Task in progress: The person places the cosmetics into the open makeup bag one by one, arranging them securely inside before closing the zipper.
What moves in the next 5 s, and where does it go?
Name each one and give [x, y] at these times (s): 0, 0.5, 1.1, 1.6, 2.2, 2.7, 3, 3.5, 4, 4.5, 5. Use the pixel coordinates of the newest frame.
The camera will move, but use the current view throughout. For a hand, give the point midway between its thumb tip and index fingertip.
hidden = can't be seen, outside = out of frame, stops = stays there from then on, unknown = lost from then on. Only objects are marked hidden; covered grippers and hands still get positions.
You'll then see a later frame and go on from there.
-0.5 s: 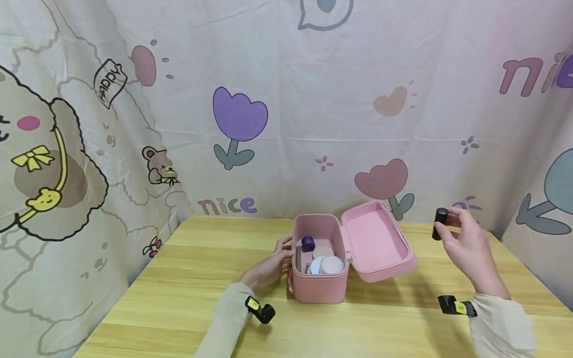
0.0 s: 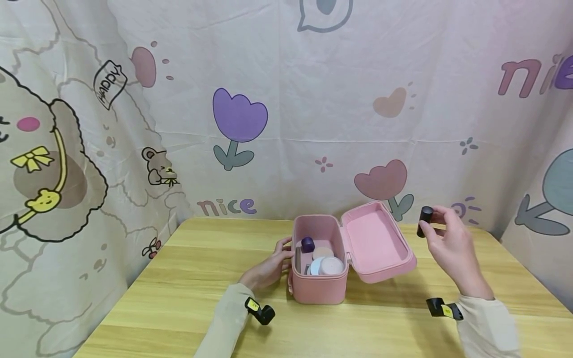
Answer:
black cosmetic tube: [424, 222] [415, 222] [396, 224] [371, 231] [352, 229] [340, 236] [335, 241] [321, 233] [311, 239] [309, 239] [307, 236]
right hand: [425, 219] [414, 221] [392, 224] [368, 227] [347, 225] [335, 231] [328, 235] [315, 228] [305, 235] [301, 234] [300, 231]

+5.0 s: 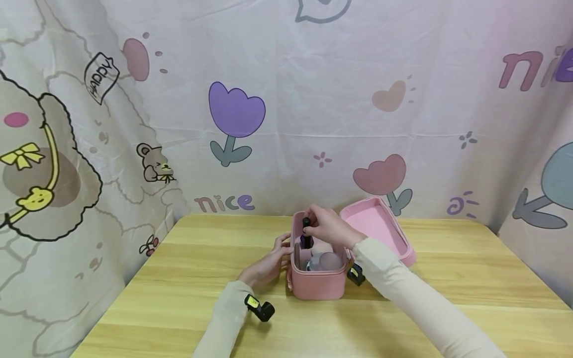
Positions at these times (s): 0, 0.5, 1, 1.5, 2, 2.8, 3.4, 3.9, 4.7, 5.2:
black cosmetic tube: [306, 233] [305, 240] [303, 244] stops
right hand: [299, 227] [299, 235] [297, 237] [292, 231] [294, 224] [311, 218] [385, 195] [408, 210] [403, 242] [398, 238]

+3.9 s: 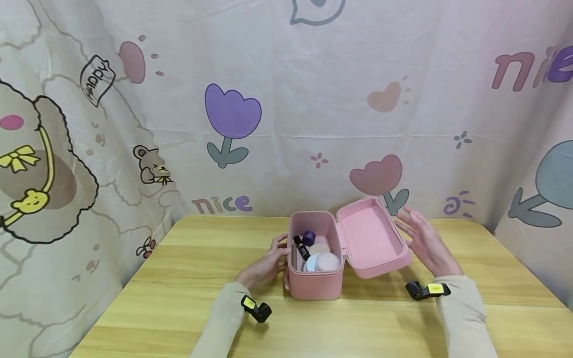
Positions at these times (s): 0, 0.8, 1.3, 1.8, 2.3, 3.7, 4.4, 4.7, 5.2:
left hand: [284, 244] [283, 243] [283, 243] [283, 244] [284, 244] [286, 242] [285, 235] [297, 245] [287, 238]
right hand: [403, 210] [398, 241] [393, 238] [377, 222] [361, 223] [306, 245] [304, 245] [332, 241] [330, 249]

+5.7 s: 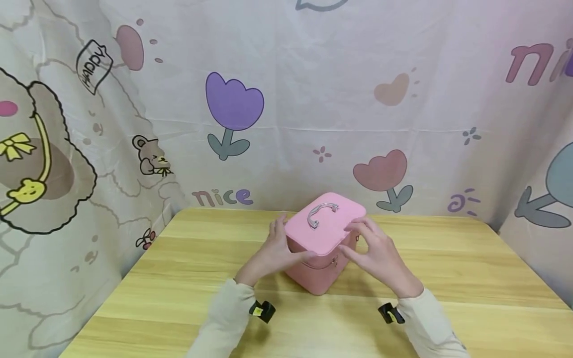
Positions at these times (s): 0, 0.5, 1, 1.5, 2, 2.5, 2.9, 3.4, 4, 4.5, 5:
left hand: [296, 234] [300, 231] [299, 230] [306, 234] [303, 246] [303, 261] [309, 262] [326, 257] [285, 224] [274, 229] [279, 238]
right hand: [337, 245] [331, 268] [331, 273] [315, 279] [337, 279] [354, 271] [344, 276] [333, 281] [348, 272] [365, 261] [367, 264]

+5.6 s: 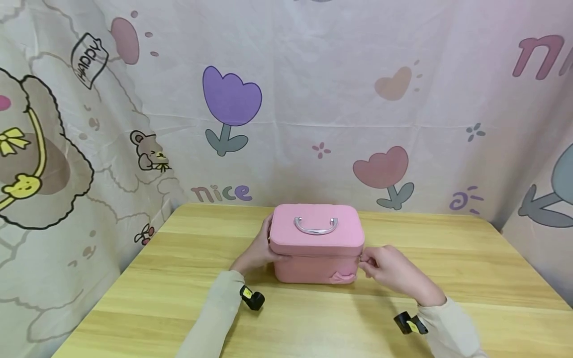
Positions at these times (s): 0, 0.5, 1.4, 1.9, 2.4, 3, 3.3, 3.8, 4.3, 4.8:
left hand: [277, 234] [278, 236] [278, 238] [273, 232] [278, 242] [294, 252] [300, 248] [298, 248] [311, 254] [296, 238]
right hand: [359, 269] [335, 276] [303, 275] [295, 278] [319, 278] [317, 290] [338, 289] [354, 284] [352, 281] [364, 270]

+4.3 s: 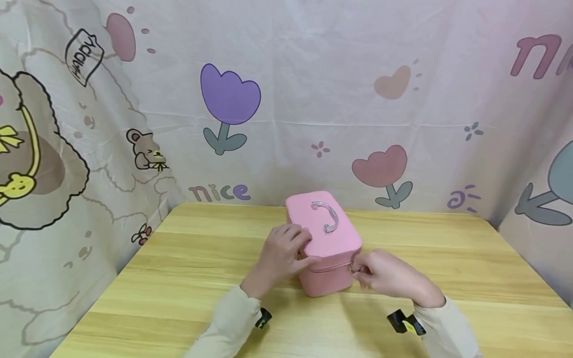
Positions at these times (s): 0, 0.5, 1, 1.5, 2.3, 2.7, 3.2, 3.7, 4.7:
pink makeup case: [323, 245] [322, 244] [319, 245] [319, 243] [317, 243] [318, 242] [323, 245] [324, 256] [322, 213]
left hand: [310, 254] [295, 238] [302, 245] [310, 244] [308, 239] [302, 233] [300, 232] [293, 225] [285, 195]
right hand: [352, 280] [363, 269] [356, 274] [335, 285] [331, 279] [365, 224] [354, 239] [354, 226] [332, 206]

